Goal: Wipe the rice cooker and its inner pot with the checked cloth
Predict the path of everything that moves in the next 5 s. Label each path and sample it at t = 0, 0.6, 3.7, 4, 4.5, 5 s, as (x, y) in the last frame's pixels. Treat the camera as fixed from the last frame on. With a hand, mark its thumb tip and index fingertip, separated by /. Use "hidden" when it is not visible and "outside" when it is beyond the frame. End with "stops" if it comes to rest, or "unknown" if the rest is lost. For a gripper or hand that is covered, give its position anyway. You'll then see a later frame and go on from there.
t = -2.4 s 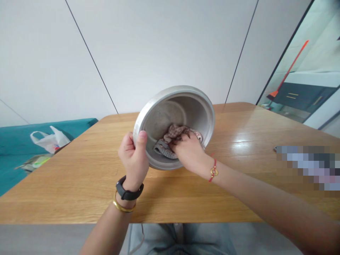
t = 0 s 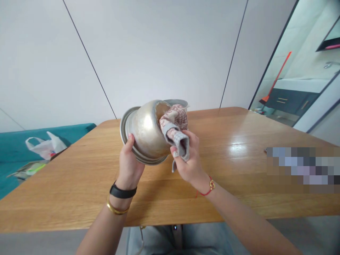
silver metal inner pot: (149, 132) (153, 131) (223, 117) stops
checked cloth: (175, 127) (189, 98) (192, 172) (192, 172) (189, 165) (176, 127)
white rice cooker: (178, 103) (178, 103) (178, 103) (173, 108) (164, 117) (157, 123)
left hand: (135, 131)/(144, 129) (127, 133)/(135, 130) unknown
right hand: (172, 148)/(171, 135) (183, 105)/(180, 105) (233, 111)/(232, 118) (202, 139)/(205, 136) (192, 158)/(183, 153) (173, 130)/(174, 133)

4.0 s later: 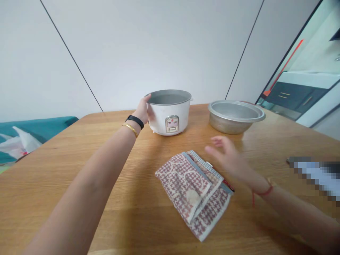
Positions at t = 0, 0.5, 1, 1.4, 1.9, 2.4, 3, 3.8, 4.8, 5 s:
checked cloth: (194, 190) (191, 181) (176, 130) (152, 174) (177, 146) (176, 146) (161, 134) (132, 109) (153, 113) (163, 126)
white rice cooker: (175, 107) (159, 120) (148, 128) (153, 133) (153, 131) (163, 122) (172, 128) (171, 129) (162, 132) (164, 130)
right hand: (210, 148)/(213, 142) (196, 174)/(184, 165) (171, 136)/(172, 139) (128, 175)/(139, 173) (178, 153)/(176, 154) (181, 152)/(177, 150) unknown

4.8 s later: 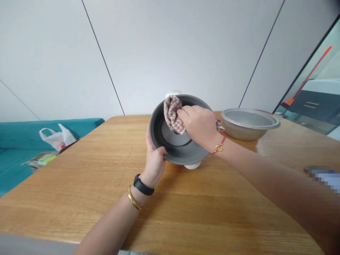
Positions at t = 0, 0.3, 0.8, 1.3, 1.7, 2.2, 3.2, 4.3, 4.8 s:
checked cloth: (175, 115) (180, 127) (183, 129) (200, 114) (213, 110) (216, 144) (195, 104) hidden (223, 154)
white rice cooker: (182, 131) (183, 129) (184, 128) (184, 125) (185, 126) (185, 124) (189, 135) (183, 132) (192, 109)
left hand: (167, 151)/(150, 126) (169, 153)/(151, 127) (166, 146)/(155, 126) (164, 137)/(160, 120) (164, 137)/(160, 122) (168, 131)/(164, 118) (180, 138)/(170, 138) (142, 130)/(143, 130) (149, 126)/(152, 119)
right hand: (180, 119)/(177, 118) (175, 143)/(162, 142) (185, 136)/(182, 137) (200, 116)/(199, 120) (201, 125)/(202, 128) (211, 126)/(210, 123) (185, 130)/(183, 108) unknown

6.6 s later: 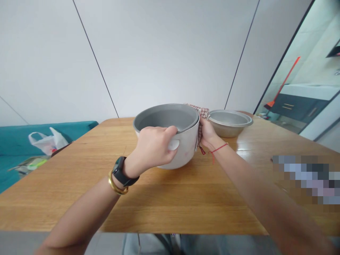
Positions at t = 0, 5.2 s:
silver metal inner pot: (229, 123) (188, 108)
checked cloth: (201, 122) (221, 169)
white rice cooker: (169, 135) (187, 123)
left hand: (174, 146)/(173, 141) (175, 113)/(170, 108)
right hand: (195, 113)/(187, 116) (207, 108)/(209, 111)

